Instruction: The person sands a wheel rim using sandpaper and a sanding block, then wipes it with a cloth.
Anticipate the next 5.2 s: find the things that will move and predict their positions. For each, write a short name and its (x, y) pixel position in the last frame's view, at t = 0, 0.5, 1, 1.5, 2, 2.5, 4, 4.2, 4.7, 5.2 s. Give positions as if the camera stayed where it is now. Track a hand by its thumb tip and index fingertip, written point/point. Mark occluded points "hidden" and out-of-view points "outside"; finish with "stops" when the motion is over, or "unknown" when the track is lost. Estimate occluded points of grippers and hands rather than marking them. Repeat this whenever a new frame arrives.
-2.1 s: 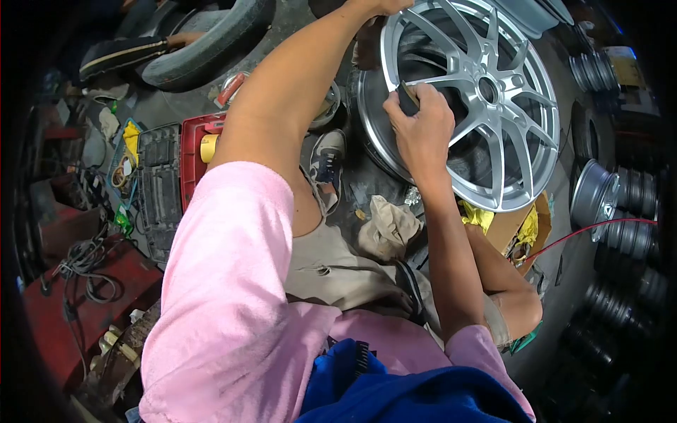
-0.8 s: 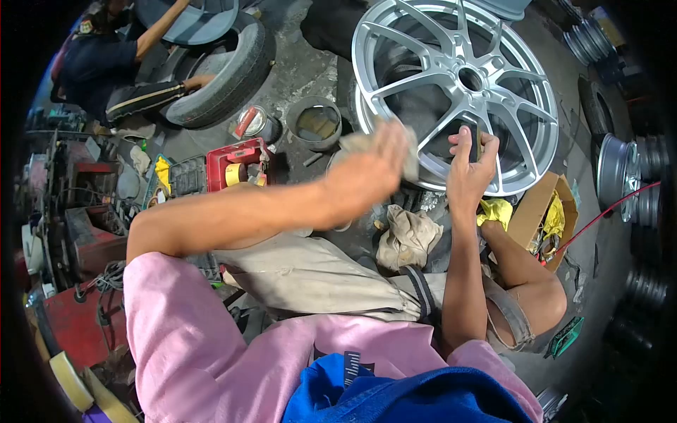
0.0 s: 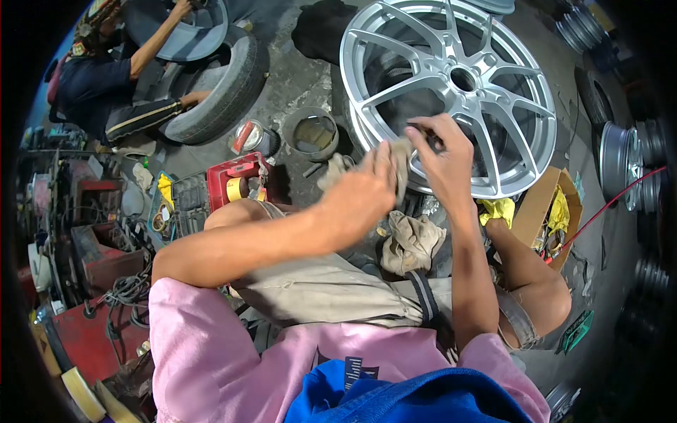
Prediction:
small dark sanding block with sandpaper: (428, 135) (389, 125) (391, 128) (393, 127) (387, 120) (397, 134) (443, 114) (443, 116) (451, 116) (493, 120)
beige wiping cloth: (372, 169) (339, 217) (344, 219) (346, 219) (346, 215) (338, 218) (405, 146) (381, 148) (378, 127) (409, 166)
left hand: (366, 191)/(385, 157) (370, 257)/(380, 240) (378, 265)/(392, 239) (377, 270)/(383, 260) (378, 249)/(382, 235) (371, 250)/(375, 239) (387, 183)/(405, 156) (365, 153)/(380, 124) (369, 108)/(372, 93) (426, 126)/(424, 117)
right hand: (417, 131)/(420, 122) (382, 128)/(378, 120) (382, 125)/(378, 117) (381, 126)/(379, 118) (378, 121)/(377, 115) (384, 131)/(383, 123) (435, 111)/(434, 102) (436, 113)/(435, 104) (441, 110)/(441, 102) (486, 119)/(487, 110)

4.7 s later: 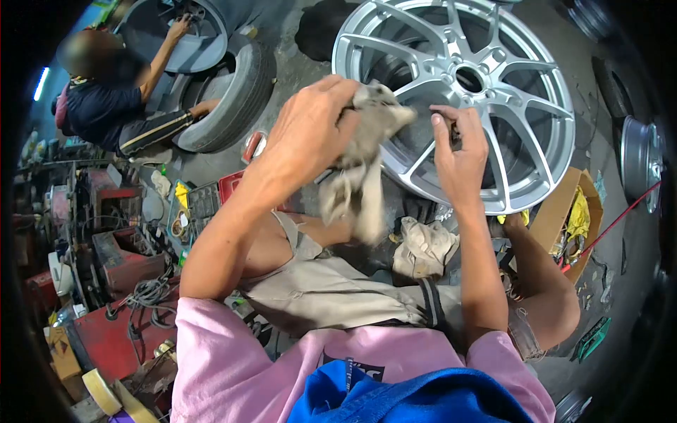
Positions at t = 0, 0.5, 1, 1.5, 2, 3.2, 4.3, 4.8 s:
silver alloy wheel rim: (455, 93) (455, 93) (465, 97) (467, 103) (473, 113) (470, 125) stops
small dark sanding block with sandpaper: (450, 127) (496, 133) (558, 200) (548, 191) (574, 169) (415, 193) (405, 194) (421, 164)
beige wiping cloth: (365, 148) (399, 190) (389, 112) (405, 119) (461, 198) hidden hidden hidden
left hand: (354, 128)/(357, 110) (415, 146)/(416, 133) (406, 105)/(383, 91) (422, 117)/(388, 110) (467, 187)/(442, 165) (398, 28)/(375, 23) stops
right hand: (439, 121)/(438, 111) (486, 133)/(488, 122) (563, 194)/(560, 196) (553, 174)/(544, 179) (576, 156)/(572, 159) (411, 192)/(409, 183) (403, 192)/(397, 182) (411, 169)/(413, 173)

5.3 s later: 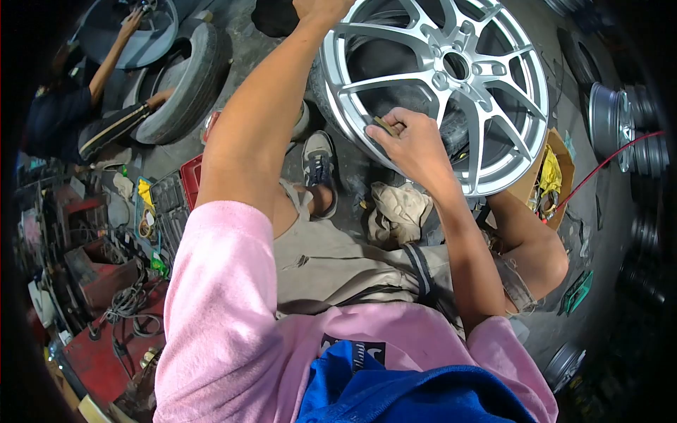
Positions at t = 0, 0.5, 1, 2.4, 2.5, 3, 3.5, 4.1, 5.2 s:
silver alloy wheel rim: (437, 79) (437, 81) (437, 80) (435, 82) (435, 82) (434, 82) (435, 81) (464, 79) (478, 83)
small dark sanding block with sandpaper: (386, 127) (381, 119) (396, 141) (375, 121) (387, 129) (378, 120) (389, 135) (462, 169) (494, 193)
beige wiping cloth: hidden hidden hidden hidden hidden hidden hidden (356, 110) (369, 139)
left hand: outside outside outside outside outside outside outside (357, 145)/(371, 124) (376, 175)/(400, 155)
right hand: (370, 126)/(385, 125) (369, 125)/(384, 128) (383, 141)/(399, 144) (366, 123)/(381, 129) (370, 130)/(385, 133) (366, 126)/(382, 129) (374, 137)/(388, 138) (449, 164)/(460, 172) (486, 188)/(499, 185)

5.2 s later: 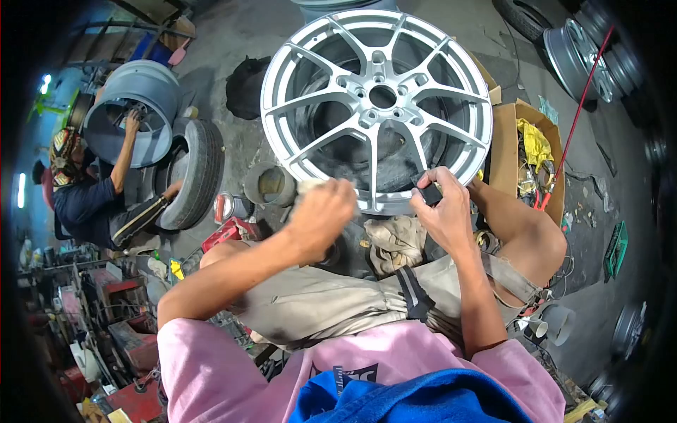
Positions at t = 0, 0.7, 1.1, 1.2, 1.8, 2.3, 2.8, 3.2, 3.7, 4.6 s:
silver alloy wheel rim: (378, 108) (379, 109) (378, 109) (379, 114) (377, 165) stops
small dark sanding block with sandpaper: (429, 195) (499, 159) (487, 161) (487, 164) (495, 132) (536, 137) (534, 158) (534, 166) (538, 168) (537, 156)
beige wiping cloth: (314, 190) (307, 95) (318, 98) (320, 106) (340, 223) (465, 171) (486, 157) (508, 153) (474, 212) hidden
left hand: (329, 216)/(343, 194) (303, 81)/(292, 79) (328, 105)/(298, 98) (330, 113)/(306, 105) (343, 226)/(329, 218) (474, 198)/(453, 160) (487, 177)/(482, 145) (491, 160)/(505, 140) (466, 232)/(482, 230) (418, 278)/(424, 277)
right hand: (419, 193)/(431, 185) (499, 152)/(499, 153) (488, 144)/(480, 149) (488, 147)/(483, 153) (490, 127)/(490, 125) (533, 138)/(530, 135) (539, 159)/(535, 154) (534, 169)/(533, 162) (535, 169)/(536, 165) (531, 155)/(531, 154)

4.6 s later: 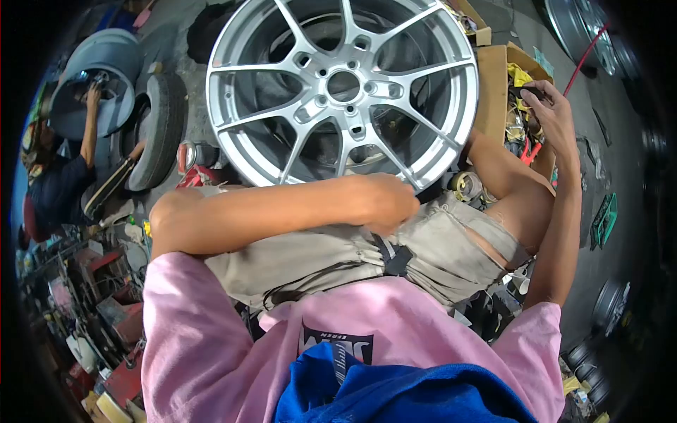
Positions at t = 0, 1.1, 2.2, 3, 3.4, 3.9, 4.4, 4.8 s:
small dark sanding block with sandpaper: (532, 93) (377, 70) (374, 67) (426, 60) (475, 142) (477, 139) (467, 36) (465, 61)
beige wiping cloth: hidden (257, 179) (260, 182) (245, 157) (272, 130) (280, 126) (310, 182) (343, 81)
left hand: (385, 219)/(393, 219) (277, 220)/(284, 212) (280, 225)/(285, 219) (282, 181)/(286, 179) (281, 124)/(277, 99) (289, 136)/(282, 121) (314, 176)/(307, 160) (331, 87)/(334, 50)
right hand: (524, 90)/(524, 89) (372, 69)/(379, 71) (374, 65)/(381, 73) (412, 56)/(416, 60) (481, 134)/(474, 137) (477, 127)/(468, 130) (454, 25)/(462, 29) (452, 48)/(457, 49)

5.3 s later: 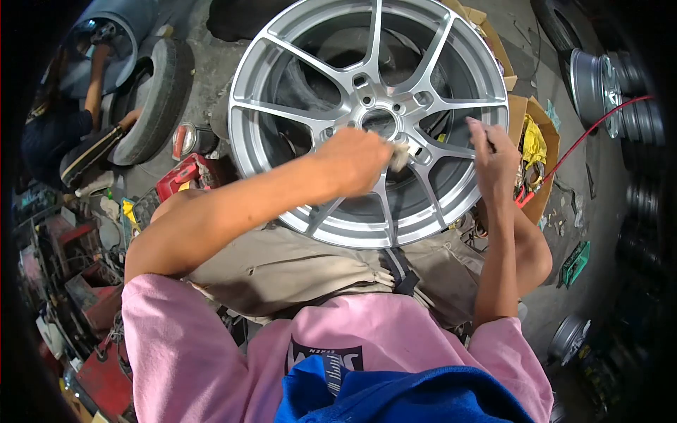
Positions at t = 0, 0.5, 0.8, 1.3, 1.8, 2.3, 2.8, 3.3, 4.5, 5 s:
small dark sanding block with sandpaper: (486, 137) (390, 103) (387, 101) (383, 90) stops
beige wiping cloth: (394, 154) (293, 199) (281, 209) (282, 215) (279, 219) stops
left hand: (365, 168)/(379, 150) (337, 226)/(355, 211) (324, 239)/(339, 225) (317, 251)/(335, 230) (317, 257)/(330, 237) (320, 258)/(328, 240) (320, 265)/(322, 248) (317, 264)/(321, 250) (311, 274)/(315, 261) (310, 279)/(315, 263)
right hand: (474, 127)/(472, 121) (386, 102)/(391, 94) (388, 96)/(389, 94) (389, 98)/(389, 101) (390, 99)/(388, 98) (391, 100)/(390, 102) (386, 96)/(388, 93) (389, 92)/(390, 97) (393, 101)/(396, 102) (394, 101)/(394, 102)

